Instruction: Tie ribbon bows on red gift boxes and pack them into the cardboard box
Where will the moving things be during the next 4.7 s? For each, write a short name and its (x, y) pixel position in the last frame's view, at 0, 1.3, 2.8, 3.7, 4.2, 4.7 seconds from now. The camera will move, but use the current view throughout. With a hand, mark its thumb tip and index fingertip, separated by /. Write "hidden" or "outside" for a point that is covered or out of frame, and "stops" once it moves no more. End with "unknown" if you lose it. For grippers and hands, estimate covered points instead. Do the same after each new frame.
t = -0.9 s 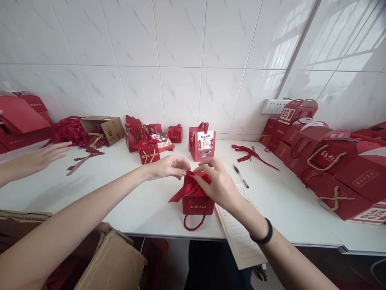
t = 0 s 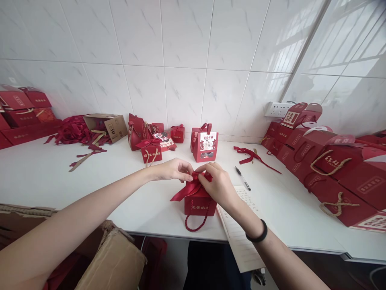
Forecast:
left hand: (194, 180)/(193, 179) (195, 181)/(190, 181) (193, 182)/(182, 186) (191, 185)/(182, 186) (191, 186)/(181, 189) (182, 173)/(183, 170)
right hand: (202, 175)/(196, 175) (201, 173)/(190, 175) (211, 179)/(221, 191) (216, 182)/(221, 198) (217, 183)/(224, 198) (254, 180)/(257, 193)

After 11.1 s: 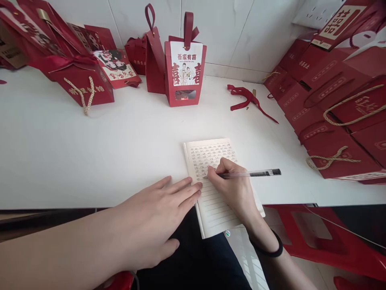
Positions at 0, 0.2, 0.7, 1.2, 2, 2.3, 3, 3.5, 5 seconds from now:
clear pen with black cap: (244, 174) (246, 174) (247, 176) (251, 172) (215, 123) (238, 112) (222, 118) (221, 120) (215, 115)
left hand: (177, 243)/(206, 197) (175, 241)/(205, 198) (173, 236)/(202, 195) (181, 243)/(202, 194) (171, 199)/(189, 181) (170, 200)/(189, 181) (168, 215)/(188, 180) (169, 217)/(189, 180) (166, 221)/(186, 177)
right hand: (212, 168)/(226, 180) (214, 169)/(227, 179) (216, 169)/(228, 178) (216, 160)/(225, 174) (218, 116)/(213, 107) (236, 111)/(233, 96) (215, 124)/(206, 120) (214, 125)/(206, 125) (220, 124)/(214, 122)

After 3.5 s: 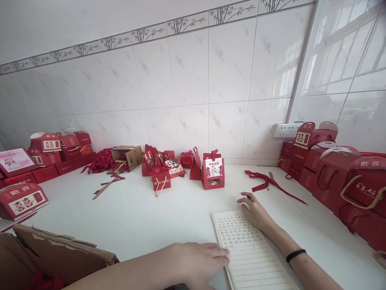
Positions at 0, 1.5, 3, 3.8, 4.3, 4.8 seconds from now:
clear pen with black cap: (250, 199) (243, 195) (280, 195) (289, 192) (277, 192) (267, 191)
right hand: (244, 203)/(237, 203) (250, 203)/(244, 200) (281, 199)/(282, 205) (281, 193)/(283, 194) unknown

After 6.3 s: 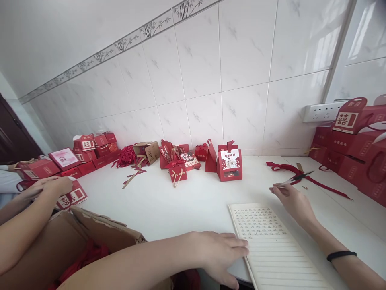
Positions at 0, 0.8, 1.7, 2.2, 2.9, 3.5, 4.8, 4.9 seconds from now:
clear pen with black cap: (292, 180) (278, 181) (276, 183) (277, 183) (284, 182) (278, 187) (251, 156) (251, 156)
red floral gift bag with gold strap: (166, 155) (166, 155) (168, 150) (171, 153) (186, 170) (195, 181) (192, 196) (189, 196)
right hand: (273, 186)/(273, 187) (271, 193)/(273, 197) (267, 192)/(272, 199) (268, 192)/(272, 199) (279, 195)/(283, 199) (280, 195)/(284, 196) (211, 165)/(208, 168) (210, 165)/(207, 169)

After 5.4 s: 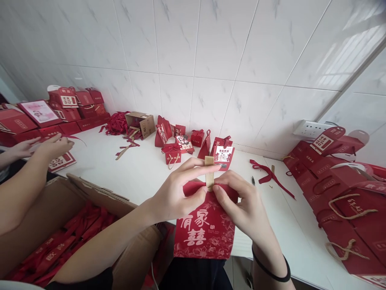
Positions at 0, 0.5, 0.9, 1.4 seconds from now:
left hand: (203, 186)/(223, 167) (198, 185)/(214, 164) (199, 189)/(218, 168) (204, 187)/(217, 168)

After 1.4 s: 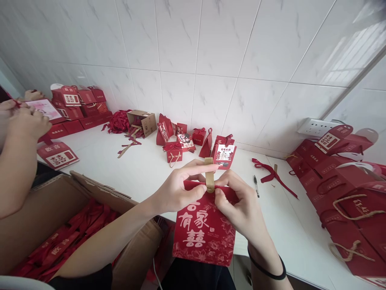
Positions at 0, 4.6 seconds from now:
red floral gift bag with gold strap: (204, 224) (114, 266)
left hand: (204, 186)/(218, 167) (80, 286)/(102, 274)

